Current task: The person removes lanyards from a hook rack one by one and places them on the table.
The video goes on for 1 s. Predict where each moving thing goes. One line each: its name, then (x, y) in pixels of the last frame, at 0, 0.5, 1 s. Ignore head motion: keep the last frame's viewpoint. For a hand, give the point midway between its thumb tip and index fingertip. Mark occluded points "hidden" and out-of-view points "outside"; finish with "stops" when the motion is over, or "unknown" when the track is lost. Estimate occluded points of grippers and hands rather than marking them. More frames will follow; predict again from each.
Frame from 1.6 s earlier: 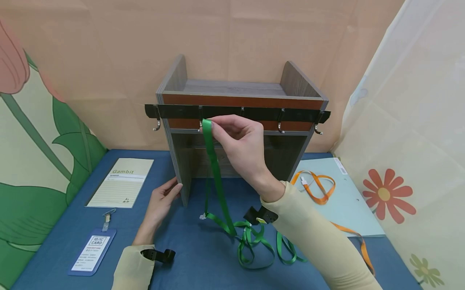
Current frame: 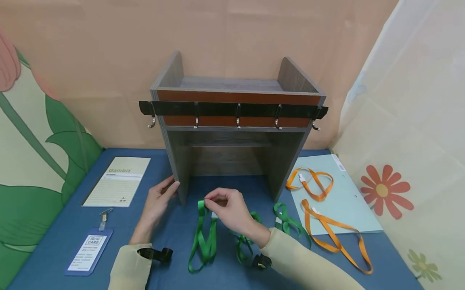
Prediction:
right hand: (201, 203) (204, 230) (207, 238)

